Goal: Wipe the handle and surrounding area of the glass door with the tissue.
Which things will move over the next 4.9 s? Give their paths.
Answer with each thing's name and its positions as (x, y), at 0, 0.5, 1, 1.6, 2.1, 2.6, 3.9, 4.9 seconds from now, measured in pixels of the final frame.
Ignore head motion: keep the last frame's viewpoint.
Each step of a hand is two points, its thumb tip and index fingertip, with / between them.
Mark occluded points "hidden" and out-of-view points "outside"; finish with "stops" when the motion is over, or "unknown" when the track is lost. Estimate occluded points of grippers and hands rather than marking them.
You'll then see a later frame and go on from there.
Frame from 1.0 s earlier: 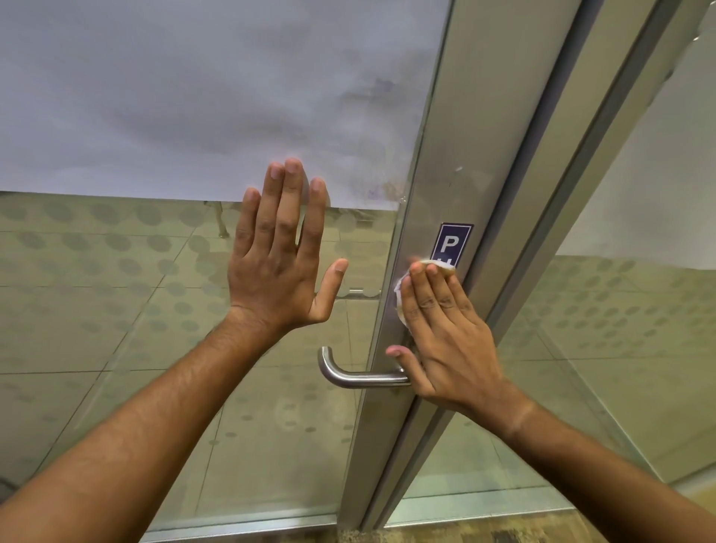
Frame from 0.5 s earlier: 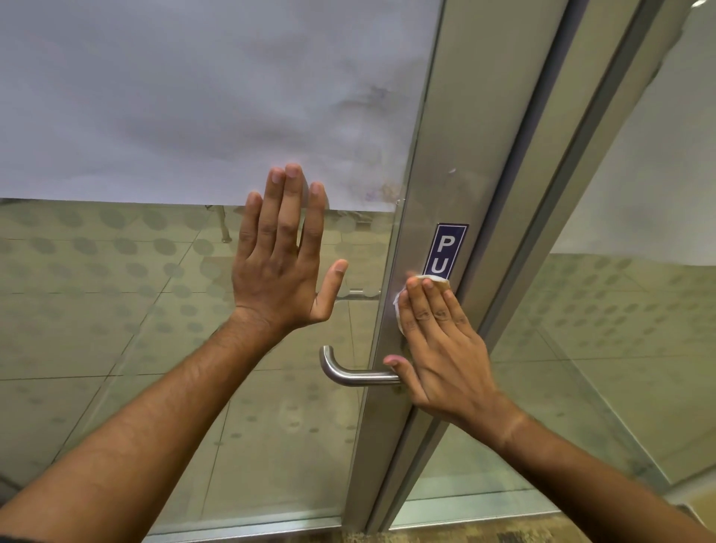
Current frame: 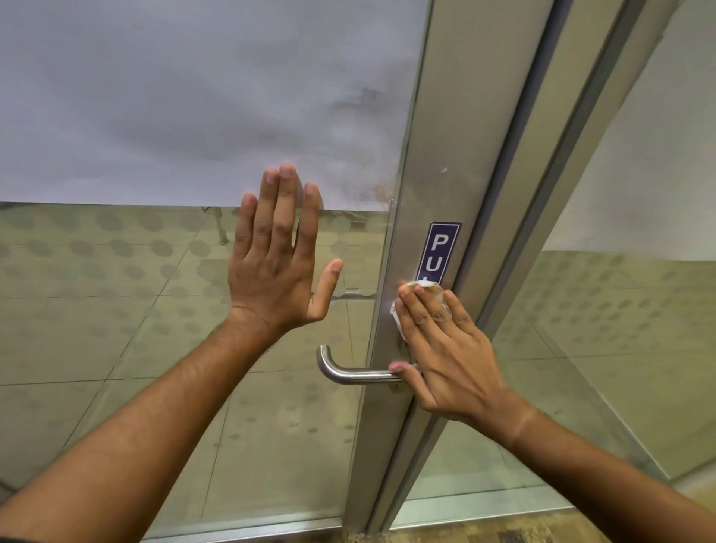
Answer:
crumpled white tissue: (416, 303) (418, 301) (425, 239) (432, 240) (448, 202) (425, 231) (406, 296) (417, 271)
right hand: (390, 355)/(401, 292) (387, 340)/(408, 283) (371, 286)/(414, 224) (387, 271)/(438, 211) (393, 236)/(456, 184) (376, 272)/(416, 211) (379, 358)/(393, 283) (432, 318)/(408, 267)

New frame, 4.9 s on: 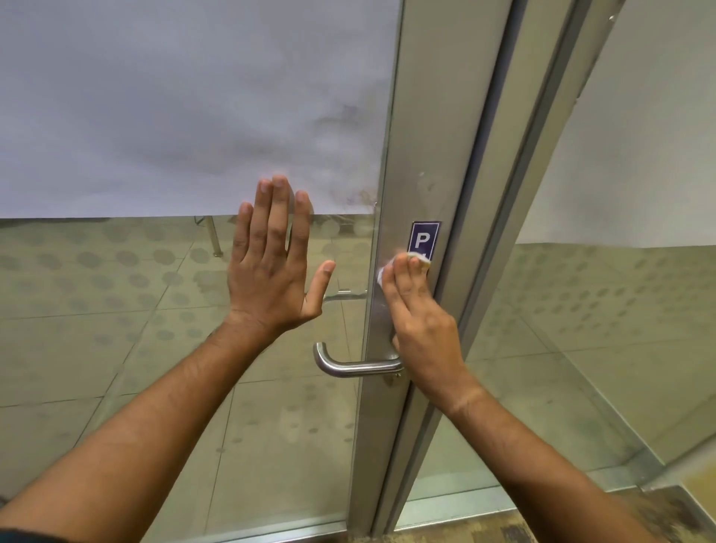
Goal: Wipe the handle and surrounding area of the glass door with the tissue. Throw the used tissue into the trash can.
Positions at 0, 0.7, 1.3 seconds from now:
crumpled white tissue: (403, 269) (275, 314) outside
left hand: (327, 253)/(292, 185) (240, 377)/(190, 302) outside
right hand: (419, 311)/(394, 265) (307, 364)/(270, 304) outside

